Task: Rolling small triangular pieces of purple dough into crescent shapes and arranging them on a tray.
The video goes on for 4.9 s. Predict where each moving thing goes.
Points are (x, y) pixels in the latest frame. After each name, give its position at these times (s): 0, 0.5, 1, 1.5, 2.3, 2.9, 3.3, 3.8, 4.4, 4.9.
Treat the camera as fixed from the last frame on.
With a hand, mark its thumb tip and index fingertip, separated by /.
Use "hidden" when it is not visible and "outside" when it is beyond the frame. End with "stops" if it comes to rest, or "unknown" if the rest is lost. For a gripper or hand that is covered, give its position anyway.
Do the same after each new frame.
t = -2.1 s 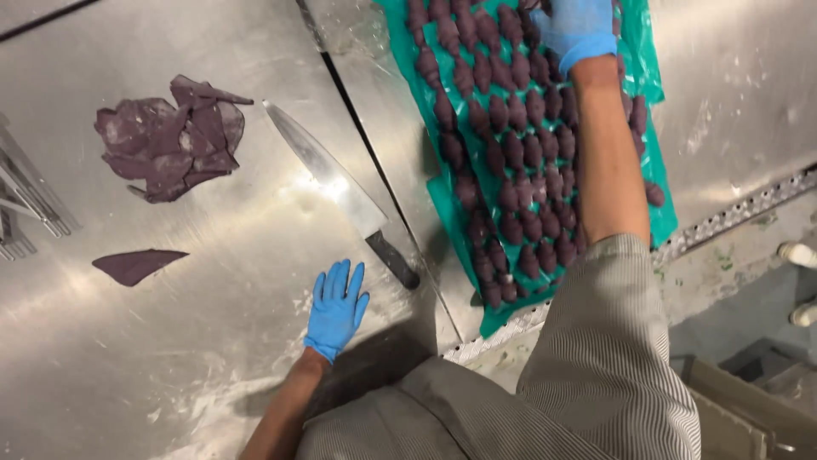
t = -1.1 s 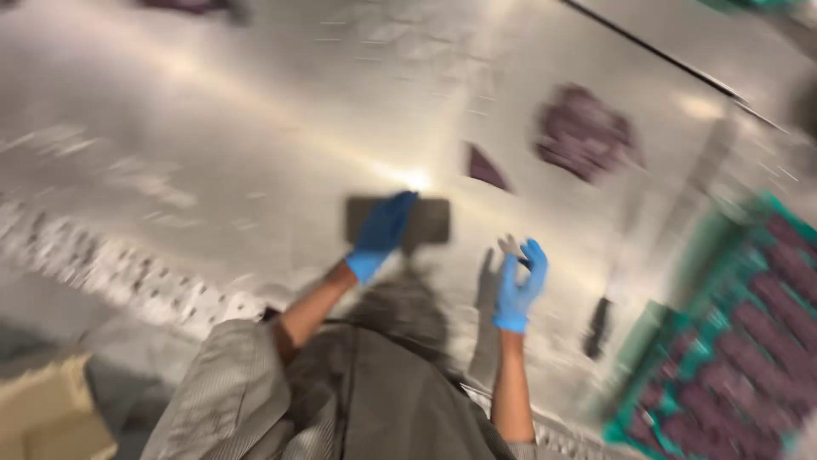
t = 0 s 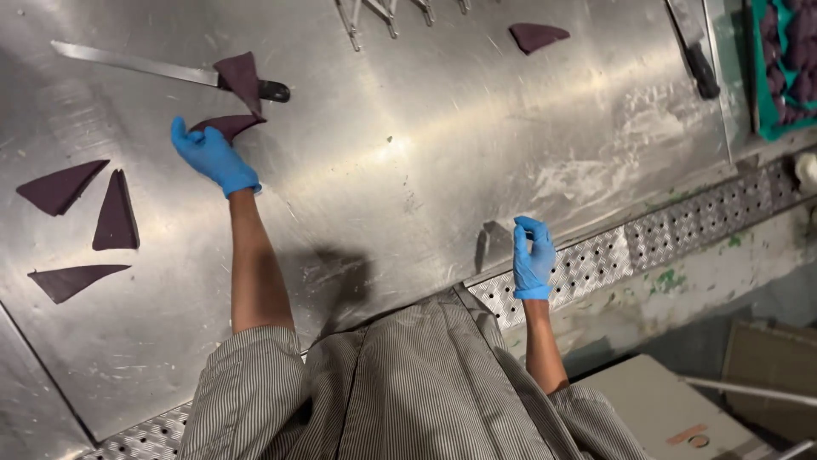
purple dough triangle: (225, 125) (291, 100) (446, 222) (456, 210) (451, 206) (452, 196) (461, 199) (469, 203) (467, 197) (468, 196)
left hand: (209, 129)/(179, 116) (289, 110)/(286, 109) (466, 254)/(479, 241) (458, 230)/(460, 230) (479, 259)/(460, 227) (486, 252)/(470, 219) (454, 236)/(448, 216) (457, 226)/(456, 225) (462, 229)/(460, 216) (467, 233)/(462, 215)
right hand: (518, 228)/(519, 221) (519, 218)/(512, 213) (452, 215)/(443, 221) (464, 205)/(453, 200) (443, 186)/(435, 183) (439, 109)/(431, 109) (486, 233)/(483, 220) stops

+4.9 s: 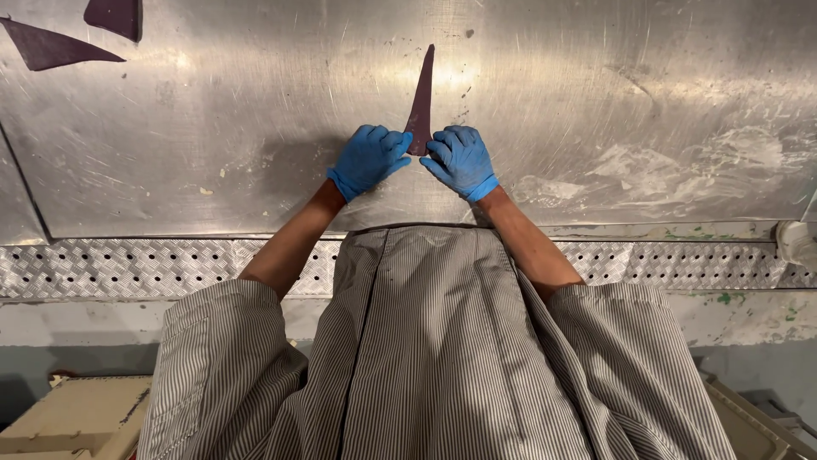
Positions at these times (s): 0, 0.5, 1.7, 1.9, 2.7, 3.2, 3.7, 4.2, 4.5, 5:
purple dough triangle: (420, 115) (418, 115) (421, 114) (420, 112) (436, 97) (482, 130) (591, 174) (675, 157) (670, 136) outside
left hand: (406, 158)/(407, 135) (415, 147)/(402, 136) (417, 139)/(415, 116) (419, 137)/(415, 108) (424, 100)/(437, 99) (477, 135)/(490, 121) (594, 172)/(603, 161) (678, 141)/(690, 140) (683, 112)/(695, 102) (649, 51)/(652, 34)
right hand: (423, 159)/(430, 144) (417, 152)/(429, 137) (417, 142)/(423, 123) (418, 137)/(423, 118) (439, 109)/(445, 74) (496, 140)/(512, 102) (608, 183)/(630, 154) (690, 162)/(701, 138) (684, 139)/(671, 130) outside

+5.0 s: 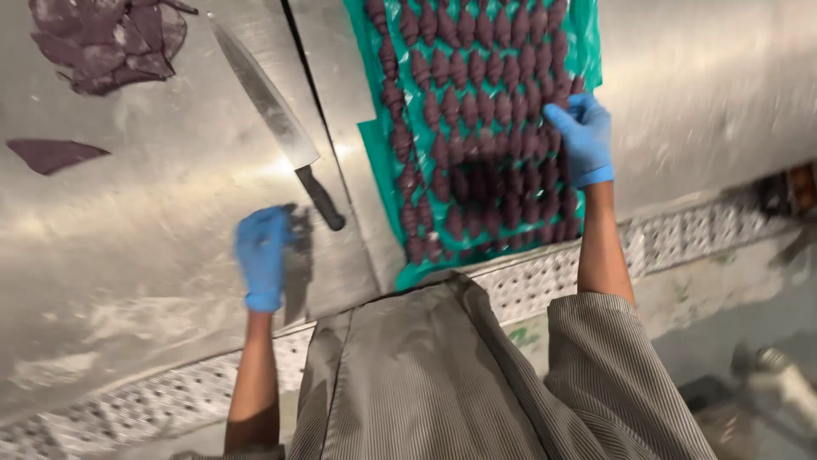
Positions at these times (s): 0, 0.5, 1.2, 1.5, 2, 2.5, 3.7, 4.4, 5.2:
purple dough triangle: (574, 92) outside outside outside outside outside hidden hidden hidden
purple dough triangle: hidden hidden hidden hidden hidden hidden outside (76, 150) (260, 292)
left hand: (278, 222)/(273, 208) (337, 233)/(340, 228) (319, 249)/(345, 249) (315, 249)/(334, 244) (298, 212)/(314, 184) (153, 250)/(161, 204) outside (52, 252)/(94, 234) (252, 307)/(263, 292)
right hand: (547, 108)/(557, 107) (566, 0)/(572, 10) outside outside (435, 95)/(438, 58) (175, 198)/(170, 154) outside (86, 157)/(86, 155) (265, 275)/(255, 273)

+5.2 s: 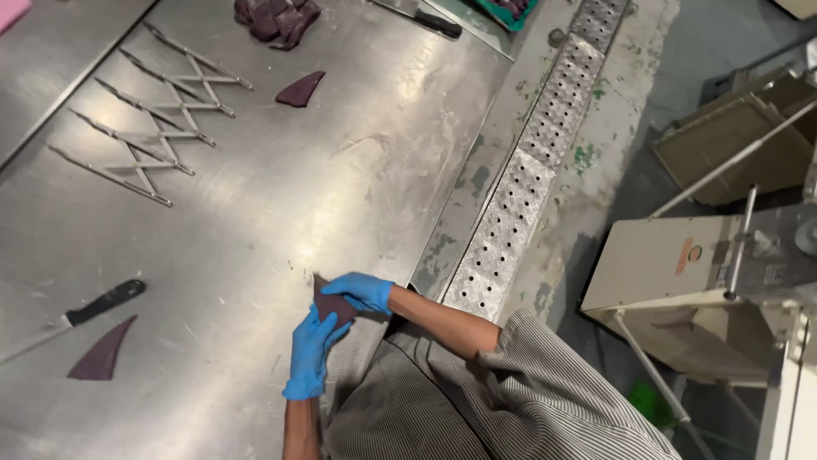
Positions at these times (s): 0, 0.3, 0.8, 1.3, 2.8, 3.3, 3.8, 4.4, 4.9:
purple dough triangle: (332, 304) (307, 328) (265, 343) (241, 327) (240, 329) (243, 329) (236, 331) (229, 335) (225, 336)
left hand: (334, 316)/(333, 300) (304, 347)/(311, 332) (321, 356)/(279, 357) (327, 326)/(281, 328) (264, 339)/(243, 337) (279, 346)/(255, 343) (262, 342)/(251, 349) (265, 342)/(242, 340) (253, 340)/(225, 338)
right hand: (323, 288)/(317, 297) (285, 311)/(280, 318) (244, 332)/(243, 334) (184, 308)/(188, 311) (264, 327)/(256, 322) (284, 333)/(265, 330) (261, 336)/(251, 326) (258, 341)/(243, 339) (249, 339)/(232, 335)

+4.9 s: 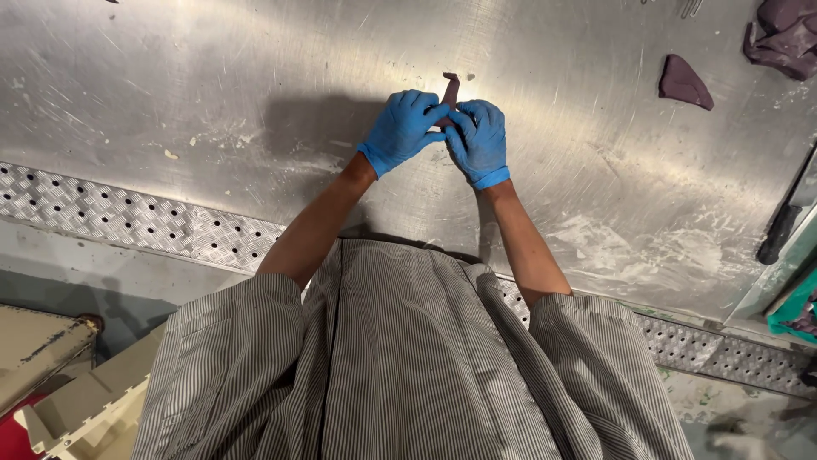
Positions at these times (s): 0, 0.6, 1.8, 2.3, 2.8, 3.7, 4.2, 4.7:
purple dough triangle: (448, 105) (434, 99) (424, 149) (557, 201) (725, 156) hidden hidden hidden
left hand: (445, 135)/(447, 106) (429, 99)/(435, 84) (413, 147)/(434, 136) (553, 189)/(569, 189) (637, 150)/(630, 134) (285, 85)/(285, 86) outside outside
right hand: (444, 130)/(452, 113) (442, 111)/(466, 65) (435, 155)/(444, 115) (569, 213)/(576, 186) (710, 156)/(697, 165) (761, 153)/(771, 156) (665, 148)/(667, 150) (558, 122)/(556, 127)

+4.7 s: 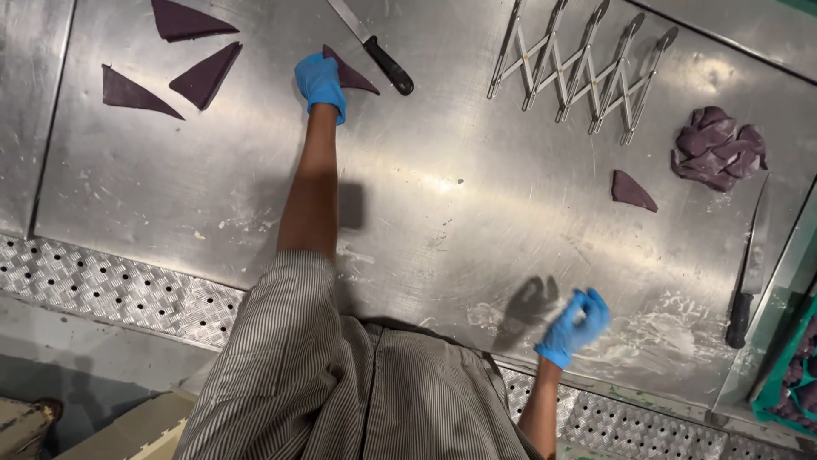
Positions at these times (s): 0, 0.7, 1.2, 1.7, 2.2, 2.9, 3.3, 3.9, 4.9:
purple dough triangle: (347, 73) (390, 244) (420, 223) (416, 213) (408, 202) (425, 209) (428, 210) (432, 204) (433, 190)
left hand: (328, 61)/(330, 64) (390, 251)/(383, 234) (424, 283)/(405, 248) (443, 272)/(424, 235) (439, 271)/(426, 232) (409, 243)/(410, 234) (418, 234)/(421, 229) (433, 241)/(425, 230) (435, 213)/(430, 200)
right hand: (575, 291)/(571, 293) (398, 221)/(379, 222) (421, 204)/(414, 198) (413, 196)/(407, 191) (399, 128)/(392, 129) (447, 240)/(444, 232) (442, 234)/(443, 225) (441, 238)/(447, 225) (436, 217)/(440, 202)

